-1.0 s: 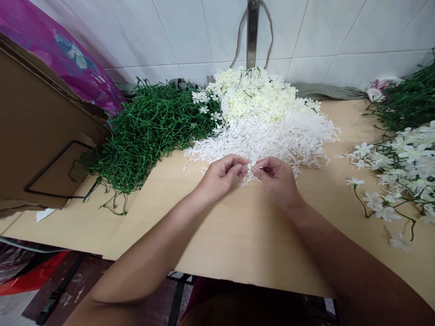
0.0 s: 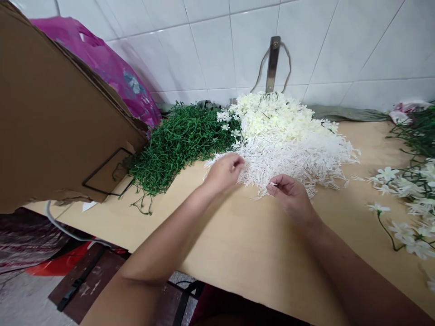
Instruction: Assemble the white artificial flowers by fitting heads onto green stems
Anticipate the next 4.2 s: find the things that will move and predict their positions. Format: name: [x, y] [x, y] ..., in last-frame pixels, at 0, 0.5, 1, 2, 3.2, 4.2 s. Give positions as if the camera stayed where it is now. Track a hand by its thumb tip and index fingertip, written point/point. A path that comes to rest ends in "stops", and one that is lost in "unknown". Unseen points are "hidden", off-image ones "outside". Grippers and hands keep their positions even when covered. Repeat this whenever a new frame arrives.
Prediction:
white flower head: [273, 185] [263, 190] [257, 197] [259, 193] [257, 201] [261, 196]
forked green stem: hidden hidden [214, 100] [241, 209] [244, 224] [248, 214]
white plastic stamen: [276, 185] [267, 189] [262, 195] [264, 191] [264, 198] [266, 193]
left hand: [241, 166]/[244, 168] [221, 142]/[224, 141] [209, 115]/[210, 118] [259, 195]/[256, 205] [256, 203]/[249, 211] [261, 192]/[254, 204]
right hand: [265, 187]/[271, 188] [260, 190]/[266, 193] [254, 202]/[260, 201] [258, 193]/[265, 198] [252, 204]/[263, 202] [257, 198]/[262, 196]

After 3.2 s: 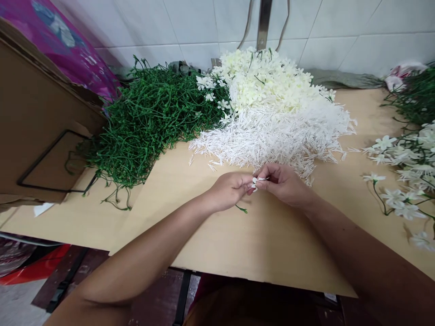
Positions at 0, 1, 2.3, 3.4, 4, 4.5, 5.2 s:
white flower head: [254, 183] [259, 177] [252, 178] [265, 209] stops
forked green stem: [241, 207] [245, 197] [240, 197] [236, 206] stops
white plastic stamen: [262, 179] [264, 173] [258, 175] [270, 212] stops
left hand: [254, 185]/[247, 194] [261, 173]/[252, 187] [262, 181]/[251, 189] [242, 160]/[239, 175] [227, 154]/[227, 165] [233, 148]/[227, 156] [227, 148]/[221, 153]
right hand: [251, 187]/[263, 183] [257, 181]/[261, 178] [254, 183]/[259, 179] [265, 158]/[266, 163] [229, 125]/[223, 126] [231, 150]/[237, 140] [243, 164]/[237, 162]

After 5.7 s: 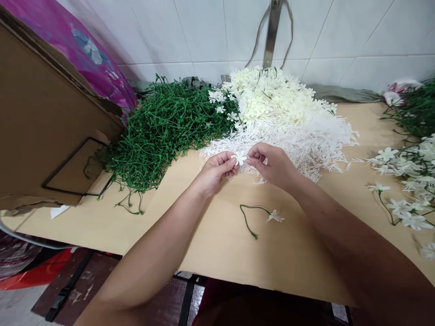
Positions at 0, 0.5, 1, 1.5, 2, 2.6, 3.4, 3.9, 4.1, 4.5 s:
right hand: [248, 160]/[249, 162] [240, 164]/[245, 158] [265, 141]/[269, 140] [261, 142]/[264, 136] [243, 159]/[245, 162] [236, 163]/[240, 167] [235, 168]/[242, 171] [240, 169]/[245, 172] [240, 166]/[245, 170] [241, 166]/[244, 167]

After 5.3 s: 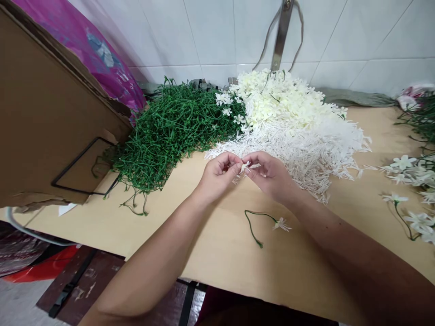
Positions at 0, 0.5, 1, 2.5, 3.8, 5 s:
white flower head: [281, 224] [281, 224] [281, 224] [243, 178] [247, 174] [253, 176]
forked green stem: [251, 218] [251, 218] [260, 227] [251, 167] [242, 170] [245, 180]
white flower head: [245, 168] [246, 167] [259, 159] [259, 165] [253, 165] [253, 169]
left hand: [247, 165]/[241, 165] [243, 160]/[237, 161] [250, 225]/[251, 233] [255, 165]/[249, 169] [252, 169]/[244, 172] [257, 167]/[246, 176]
right hand: [244, 171]/[244, 164] [249, 166]/[254, 169] [256, 156]/[264, 159] [260, 161]/[264, 165] [247, 173]/[256, 170] [253, 168]/[259, 170]

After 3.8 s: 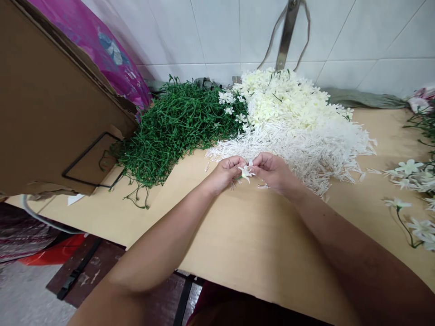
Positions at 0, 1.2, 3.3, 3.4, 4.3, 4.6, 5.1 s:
forked green stem: [241, 168] [243, 178] hidden hidden hidden hidden hidden
forked green stem: hidden hidden hidden hidden [247, 91] [258, 145] [264, 219]
left hand: [250, 168]/[242, 170] [255, 166]/[245, 175] [239, 152]/[241, 164] [238, 154]/[241, 165] [239, 151]/[241, 156] [237, 148]/[242, 143] [252, 168]/[251, 171]

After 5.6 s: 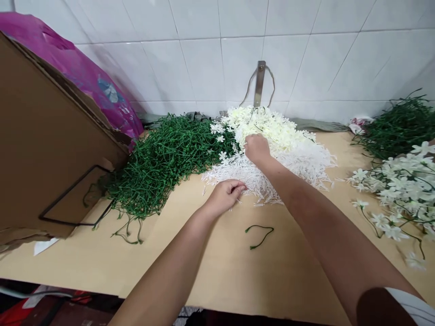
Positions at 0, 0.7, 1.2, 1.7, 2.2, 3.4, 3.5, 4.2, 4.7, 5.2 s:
white flower head: hidden [249, 183] [251, 184] [248, 185] [246, 185] [252, 194] stops
left hand: [244, 187]/[246, 192] [252, 185]/[247, 184] [252, 180]/[246, 182] [249, 177]/[247, 188] [250, 187]/[248, 181] [255, 190]/[248, 192] [254, 190]/[247, 192] [255, 191]/[248, 193] [255, 191]/[248, 193] [258, 190]/[251, 191]
right hand: [247, 144]/[247, 143] [250, 184]/[255, 186] [253, 179]/[257, 179] [252, 186]/[255, 191] [259, 202]/[258, 203] [258, 192]/[259, 196] stops

